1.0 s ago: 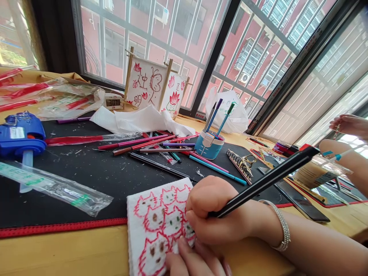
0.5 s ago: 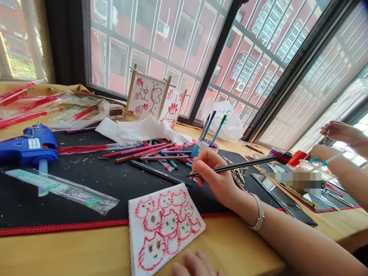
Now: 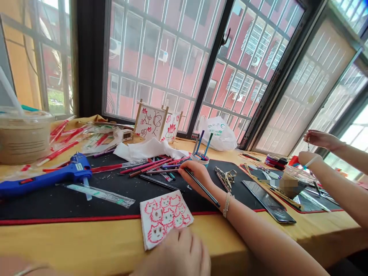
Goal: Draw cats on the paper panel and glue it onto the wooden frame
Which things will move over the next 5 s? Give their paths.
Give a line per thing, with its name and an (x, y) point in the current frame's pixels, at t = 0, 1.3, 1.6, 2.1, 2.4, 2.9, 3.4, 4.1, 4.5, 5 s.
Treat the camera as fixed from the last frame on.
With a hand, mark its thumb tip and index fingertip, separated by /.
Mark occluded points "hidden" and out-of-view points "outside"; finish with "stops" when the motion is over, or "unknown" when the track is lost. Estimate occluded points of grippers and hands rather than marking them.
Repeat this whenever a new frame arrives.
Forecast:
black marker pen: (201, 186) (192, 166) (192, 173) (192, 175) (193, 174) (193, 174) (193, 173) stops
right hand: (180, 170)/(179, 172) (161, 181)/(177, 184) (167, 187)/(178, 191) (168, 190)/(178, 194) (168, 190)/(177, 193) (168, 190)/(178, 193) (168, 189)/(178, 193) (169, 192)/(175, 196) stops

